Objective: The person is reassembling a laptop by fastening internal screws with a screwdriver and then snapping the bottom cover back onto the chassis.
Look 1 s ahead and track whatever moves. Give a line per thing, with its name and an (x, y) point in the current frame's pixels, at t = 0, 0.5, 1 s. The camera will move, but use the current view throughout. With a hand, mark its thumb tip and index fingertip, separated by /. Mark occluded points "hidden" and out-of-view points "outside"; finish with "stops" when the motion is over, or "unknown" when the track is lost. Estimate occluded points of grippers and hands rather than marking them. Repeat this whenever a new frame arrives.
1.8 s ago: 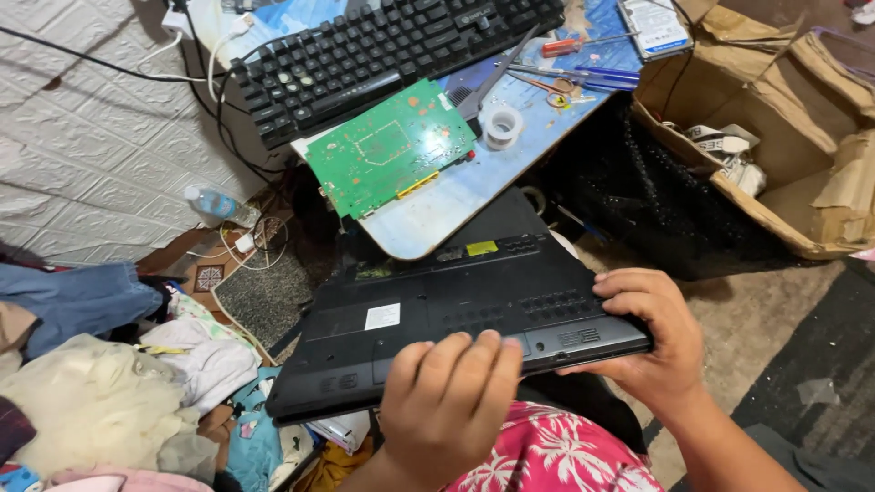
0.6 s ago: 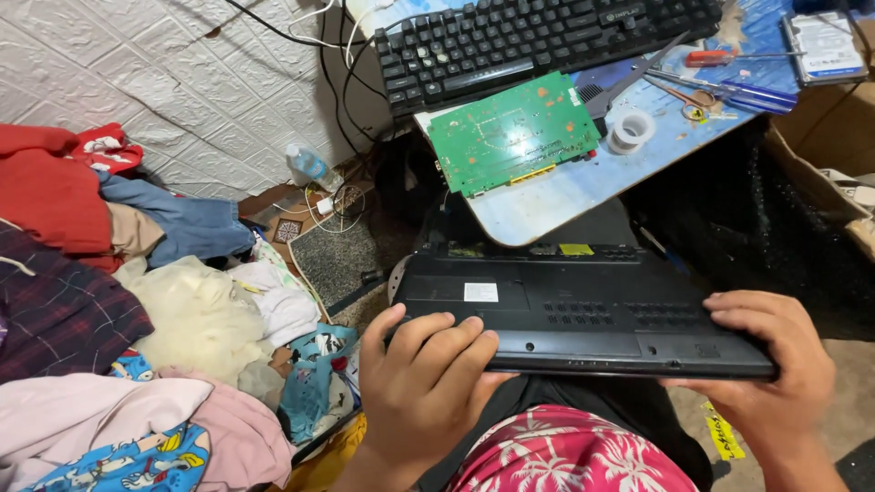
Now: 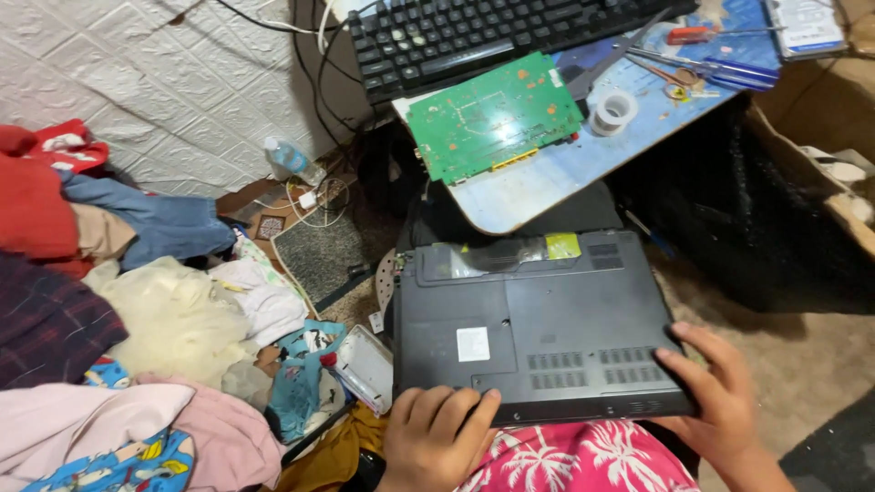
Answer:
black Lenovo laptop: (536, 332) (522, 321) (520, 318)
left hand: (496, 410)/(496, 400) (491, 402)/(500, 370) (537, 365)/(532, 317)
right hand: (646, 413)/(666, 351) (625, 417)/(619, 337) (607, 336)/(645, 268)

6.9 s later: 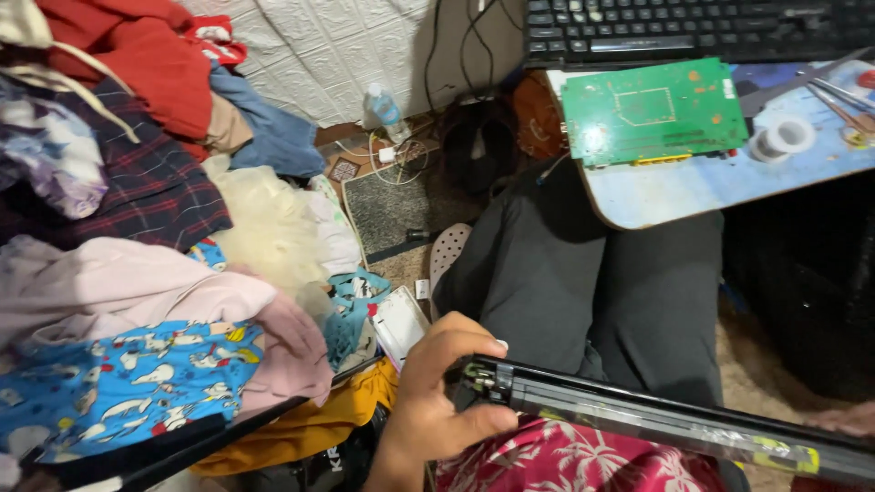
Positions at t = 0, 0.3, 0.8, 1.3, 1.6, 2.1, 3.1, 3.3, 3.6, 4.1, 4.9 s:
black Lenovo laptop: (663, 421) (676, 424) (667, 432) (670, 408) (654, 402) (677, 389) (684, 309) (704, 303) (826, 330) outside (854, 372)
left hand: (514, 413)/(502, 348) (555, 394)/(551, 359) (528, 374)/(529, 364) (611, 379)/(587, 357) (635, 374)/(596, 385) (676, 350)/(620, 364) outside (574, 395)/(540, 360) (700, 424)/(671, 337) (757, 424)/(718, 373) outside
right hand: outside/(842, 423) (788, 489)/outside outside/(857, 450) (845, 431)/(821, 413) (763, 413)/(792, 422) (712, 354)/(746, 388) (756, 347)/(782, 311) (804, 346)/(846, 315) outside outside outside

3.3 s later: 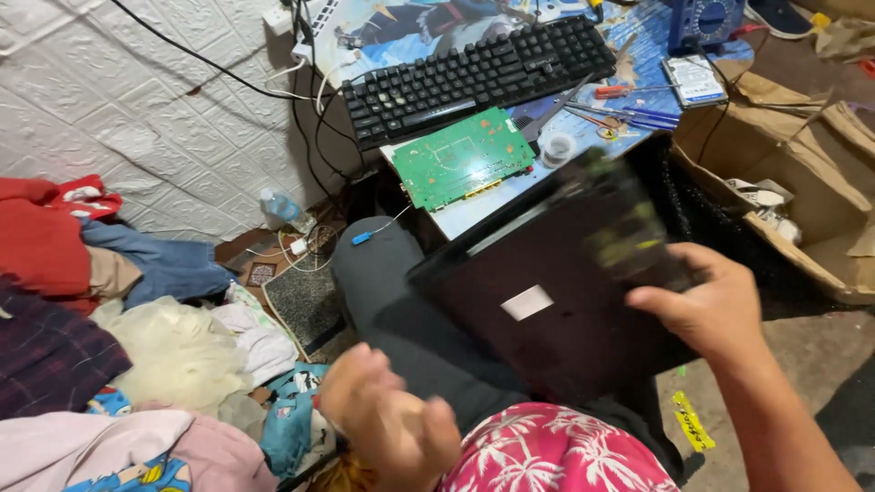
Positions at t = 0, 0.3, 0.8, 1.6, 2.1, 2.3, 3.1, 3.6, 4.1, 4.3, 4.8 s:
black Lenovo laptop: (561, 287) (633, 277) (679, 275) (631, 302) (555, 89) outside outside outside outside stops
left hand: (430, 398)/(398, 379) (568, 386)/(537, 323) (582, 367)/(548, 338) (628, 373)/(631, 356) (514, 102)/(516, 99) (474, 13)/(491, 2) outside outside outside (459, 49)/outside (472, 38)/(462, 2)
right hand: (632, 294)/(653, 260) (707, 297)/(712, 270) (696, 311)/(696, 289) outside/(866, 233) (686, 80)/(661, 97) outside outside outside outside outside outside

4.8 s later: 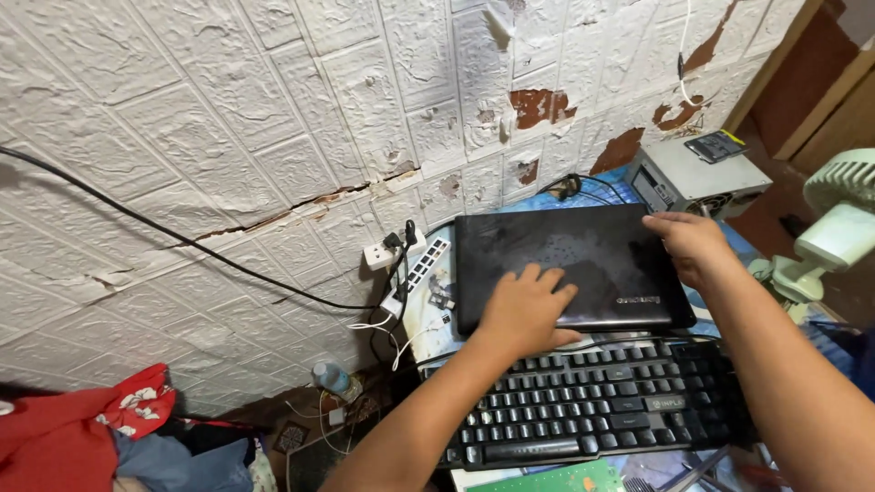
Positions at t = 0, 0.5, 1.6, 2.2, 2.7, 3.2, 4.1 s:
left hand: (580, 337)/(572, 287) (532, 334)/(535, 295) (623, 203)/(617, 206) (623, 202)/(624, 204) (624, 199)/(621, 191) (629, 195)/(640, 185) (641, 178)/(643, 177)

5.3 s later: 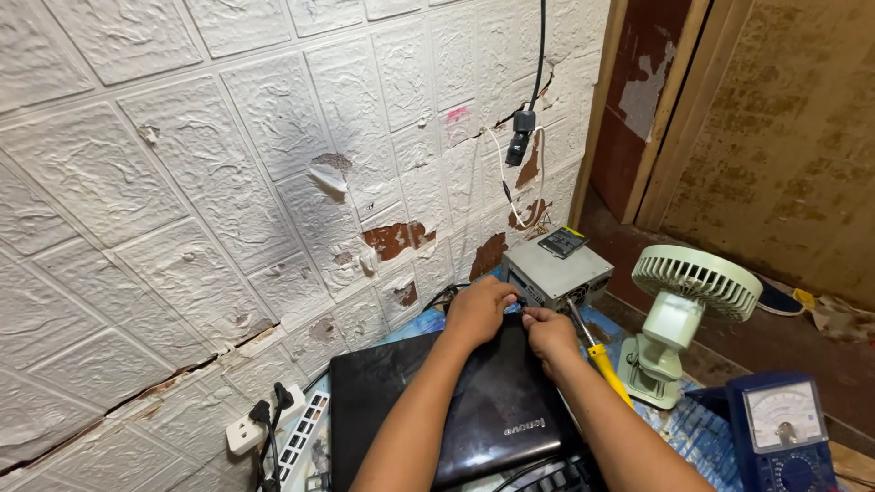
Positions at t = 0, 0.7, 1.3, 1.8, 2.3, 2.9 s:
left hand: (514, 295)/(519, 296) (516, 296)/(516, 299) (523, 312)/(536, 303) (522, 311)/(536, 306) (505, 306)/(513, 297) (458, 361)/(468, 344)

